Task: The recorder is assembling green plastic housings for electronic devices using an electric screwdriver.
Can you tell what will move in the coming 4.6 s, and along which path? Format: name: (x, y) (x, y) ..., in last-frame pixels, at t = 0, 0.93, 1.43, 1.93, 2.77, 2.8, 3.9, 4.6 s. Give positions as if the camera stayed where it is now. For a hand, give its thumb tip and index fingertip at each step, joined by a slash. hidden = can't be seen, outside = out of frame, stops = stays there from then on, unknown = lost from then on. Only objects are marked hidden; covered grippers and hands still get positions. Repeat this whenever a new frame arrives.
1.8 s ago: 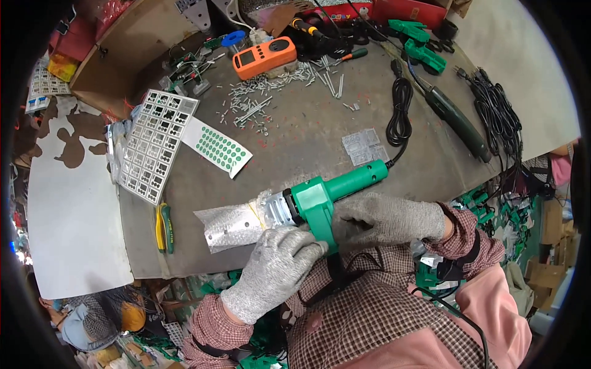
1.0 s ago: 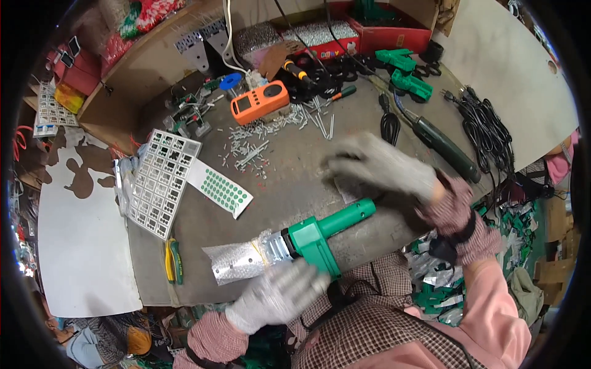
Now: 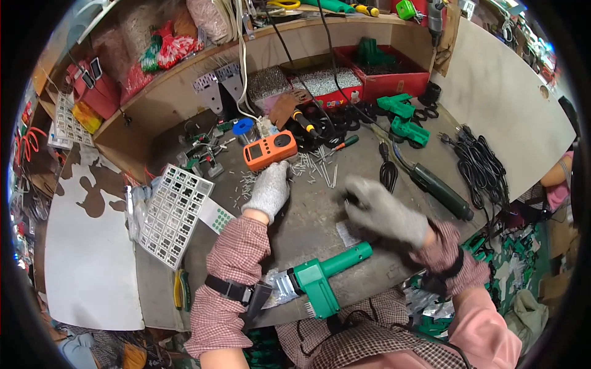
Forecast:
left hand: (282, 180)/(285, 171) (297, 192)/(303, 183) (354, 252)/(375, 222) (339, 199)/(347, 185) (298, 272)/(307, 257) (298, 268)/(306, 253) (326, 179)/(328, 176) (315, 197)/(312, 194)
right hand: (346, 209)/(340, 198) (364, 269)/(357, 258) (364, 265)/(363, 253) (359, 260)/(353, 246) (359, 210)/(356, 203) (357, 196)/(353, 188) (350, 178)/(343, 171) (390, 229)/(384, 212)

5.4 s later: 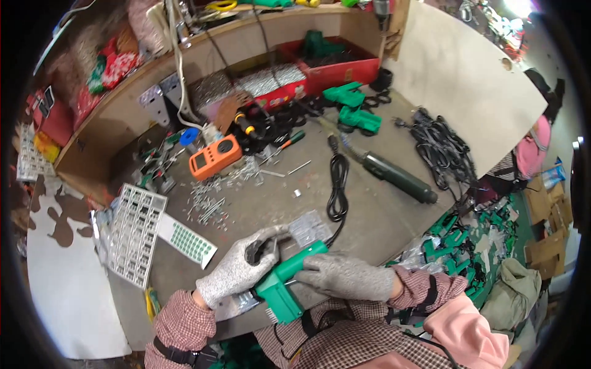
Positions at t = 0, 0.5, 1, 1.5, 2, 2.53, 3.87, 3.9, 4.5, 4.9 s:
green pipe welder with wrapped metal plate: (272, 284) (277, 286) (275, 284) (273, 277) (274, 278) (273, 278) (277, 258) (277, 258) (277, 263) (265, 278)
dark green electric screwdriver: (399, 178) (399, 178) (394, 173) (360, 205) (361, 237) (349, 207) (295, 330) (293, 331) (340, 301) (289, 221)
long silver screw: (284, 239) (284, 245) (284, 251) hidden hidden hidden hidden hidden hidden hidden
left hand: (278, 257)/(284, 231) (281, 275)/(302, 241) (287, 279)/(276, 272) (312, 268)/(310, 240) (318, 264)/(308, 244) (316, 269)/(306, 240) (317, 244)/(309, 227) (314, 245)/(307, 227) (317, 246)/(305, 232) (279, 281)/(261, 238)
right hand: (316, 283)/(300, 276) (309, 287)/(295, 281) (394, 184)/(398, 163) (394, 225)/(336, 193) (374, 262)/(328, 240) (378, 237)/(336, 202) (299, 348)/(281, 335) (292, 346)/(277, 326) (340, 326)/(303, 310) (306, 242)/(265, 192)

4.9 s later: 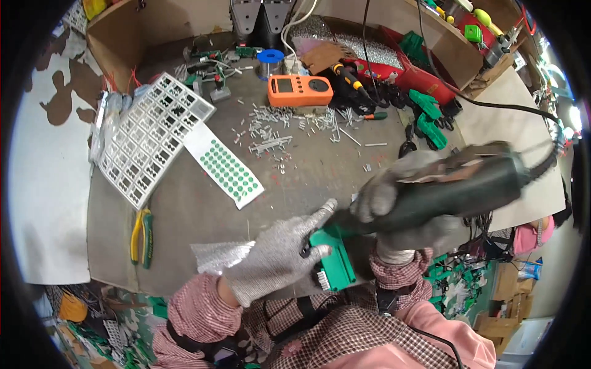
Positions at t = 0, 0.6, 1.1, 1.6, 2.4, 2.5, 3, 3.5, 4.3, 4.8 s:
dark green electric screwdriver: (439, 196) (411, 200) (369, 177) (411, 198) (409, 198) (408, 199) (416, 221) (419, 219) (472, 204) (472, 204)
sheet of round green stickers: (223, 166) (223, 166) (223, 166) (223, 166) (223, 166) (223, 166) (223, 166) (223, 166) (281, 174) (259, 202)
left hand: (331, 252)/(329, 197) (325, 249)/(315, 223) (332, 252)/(314, 215) (289, 273)/(288, 227) (293, 282)/(273, 269) (293, 282)/(274, 264) (289, 273)/(283, 248) (295, 270)/(290, 242) (292, 256)/(320, 240) (278, 217)/(274, 198)
right hand: (461, 221)/(405, 155) (414, 225)/(369, 205) (310, 215)/(309, 177) (435, 185)/(424, 174) (446, 189)/(433, 179) (445, 188)/(430, 180) (447, 212)/(435, 202) (452, 211)/(436, 198) (320, 207)/(322, 137) (300, 221)/(301, 195)

